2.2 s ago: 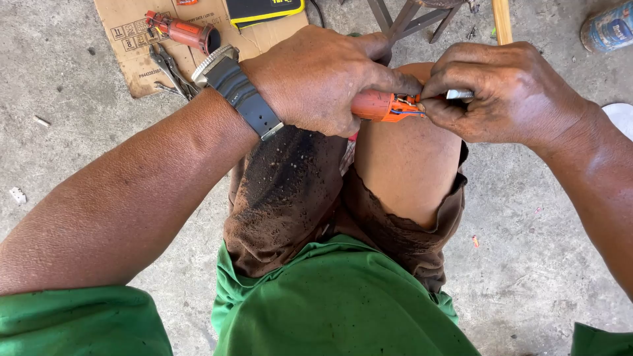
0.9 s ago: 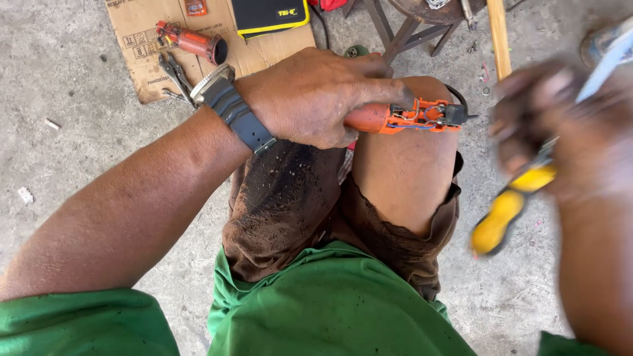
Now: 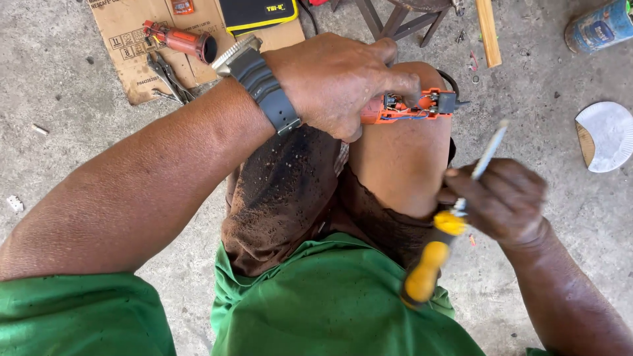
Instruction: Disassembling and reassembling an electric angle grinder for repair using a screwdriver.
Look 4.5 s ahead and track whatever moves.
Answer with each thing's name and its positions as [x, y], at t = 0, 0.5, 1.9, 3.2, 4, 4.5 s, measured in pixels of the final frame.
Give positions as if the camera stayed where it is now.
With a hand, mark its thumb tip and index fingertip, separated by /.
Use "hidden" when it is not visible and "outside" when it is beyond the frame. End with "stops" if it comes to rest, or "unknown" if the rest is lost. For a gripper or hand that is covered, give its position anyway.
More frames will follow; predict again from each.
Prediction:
yellow and black screwdriver: [458, 211] [572, 106] [520, 60] [441, 213] [409, 87] [404, 91]
left hand: [348, 127]/[409, 101] [389, 94]/[406, 93] [398, 96]/[398, 90] [375, 126]/[410, 98] [365, 129]/[383, 78] [365, 128]/[402, 80]
right hand: [436, 195]/[449, 176] [524, 100]/[499, 92] [463, 58]/[453, 92] [459, 209]/[448, 173] [458, 127]/[423, 97] [448, 132]/[411, 103]

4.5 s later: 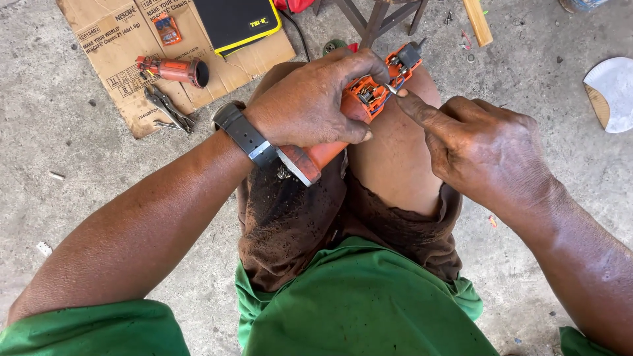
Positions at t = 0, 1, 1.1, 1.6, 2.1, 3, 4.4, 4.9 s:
orange angle grinder body: [354, 109] [347, 109] [345, 125] [349, 125] stops
yellow and black screwdriver: [393, 90] hidden hidden [391, 98] [593, 67] [565, 27] [546, 34] [539, 59]
left hand: [360, 133]/[388, 80] [359, 134]/[373, 82] [366, 102]/[375, 81] [354, 82]/[362, 77] [354, 85]/[362, 80] [359, 84]/[363, 77] [358, 82]/[360, 80] [354, 85]/[361, 76]
right hand: [444, 124]/[402, 101] [421, 110]/[407, 106] [418, 110]/[396, 103] [408, 105]/[415, 107] [437, 104]/[415, 100] [424, 94]/[419, 96] [436, 112]/[448, 113] [389, 93]/[390, 81]

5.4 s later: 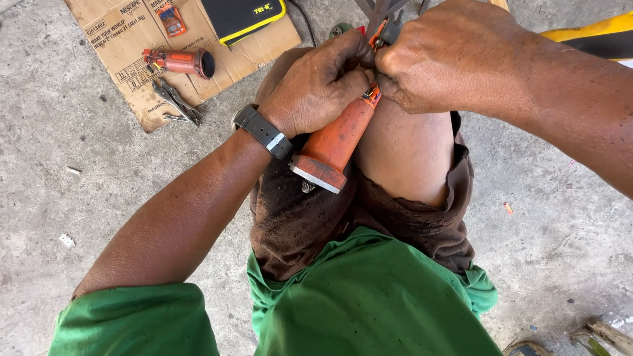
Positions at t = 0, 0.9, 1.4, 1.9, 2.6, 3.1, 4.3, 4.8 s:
yellow and black screwdriver: [579, 38] [379, 76] [384, 78] [389, 72] [559, 5] [543, 2] [428, 62] [437, 62]
left hand: [362, 75]/[358, 69] [357, 78]/[363, 70] [360, 77]/[364, 67] stops
right hand: [386, 76]/[419, 77] [420, 71]/[431, 73] [423, 59]/[432, 62] [429, 65]/[435, 67] [431, 73]/[446, 88] [429, 89]/[434, 85] [389, 83]/[381, 77] [387, 80]/[382, 71]

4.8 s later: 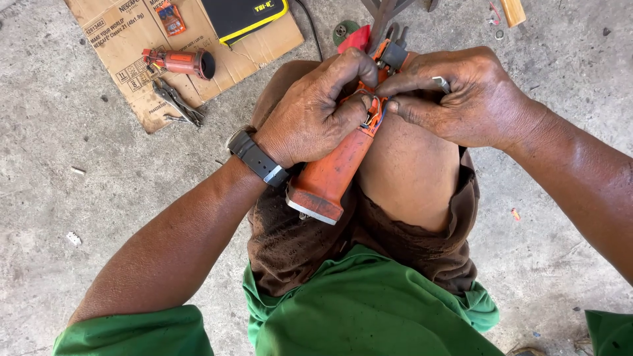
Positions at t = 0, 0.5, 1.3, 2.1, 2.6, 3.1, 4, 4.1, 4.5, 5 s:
yellow and black screwdriver: [442, 84] [435, 89] [427, 93] [425, 94] [425, 95] [427, 90] [433, 93] [440, 89] [413, 98] [585, 124]
left hand: [364, 101]/[368, 90] [362, 105]/[366, 98] [359, 101]/[366, 95] [364, 110]/[366, 95] [356, 102]/[362, 99] [355, 101]/[363, 99] [358, 100]/[375, 98] stops
right hand: [388, 101]/[383, 92] [385, 109]/[377, 105] [383, 110]/[379, 105] [389, 104]/[381, 107] [386, 108]/[382, 99] [386, 111]/[381, 101] [388, 105]/[392, 96] [392, 102]/[407, 86] [414, 105]/[401, 79] [437, 114]/[429, 106]

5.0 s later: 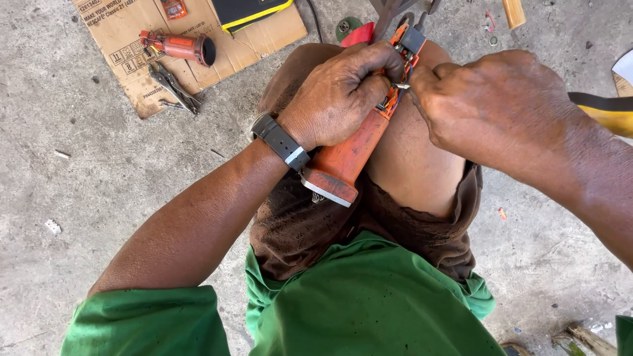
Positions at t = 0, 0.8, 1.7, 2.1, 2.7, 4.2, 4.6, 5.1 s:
yellow and black screwdriver: [593, 111] [571, 6] [532, 74] [519, 98] [528, 122] [608, 68] [566, 83] [521, 99]
left hand: [377, 82]/[395, 79] [380, 81]/[393, 76] [386, 87]/[394, 79] [387, 86]/[398, 79] [389, 89]/[402, 82] [394, 84]/[402, 83] [386, 92]/[401, 86] [388, 90]/[400, 90]
right hand: [452, 100]/[444, 92] [396, 86]/[446, 79] [412, 98]/[444, 115] [404, 102]/[433, 126] [401, 106]/[436, 135] [404, 112]/[432, 122] [411, 106]/[434, 127] [402, 105]/[440, 127]

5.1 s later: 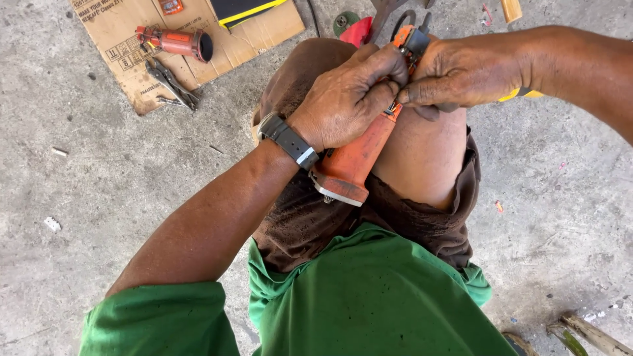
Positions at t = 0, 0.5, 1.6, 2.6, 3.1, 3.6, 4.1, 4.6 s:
yellow and black screwdriver: [516, 94] [612, 26] [595, 10] [580, 12] [602, 42] [625, 75] [629, 46] [595, 85]
right hand: [400, 101]/[438, 122] [410, 98]/[447, 104] [410, 107]/[434, 100] [416, 95]/[443, 96] [404, 105]/[415, 119] [404, 101]/[440, 110] [414, 101]/[442, 105] [402, 103]/[428, 115]

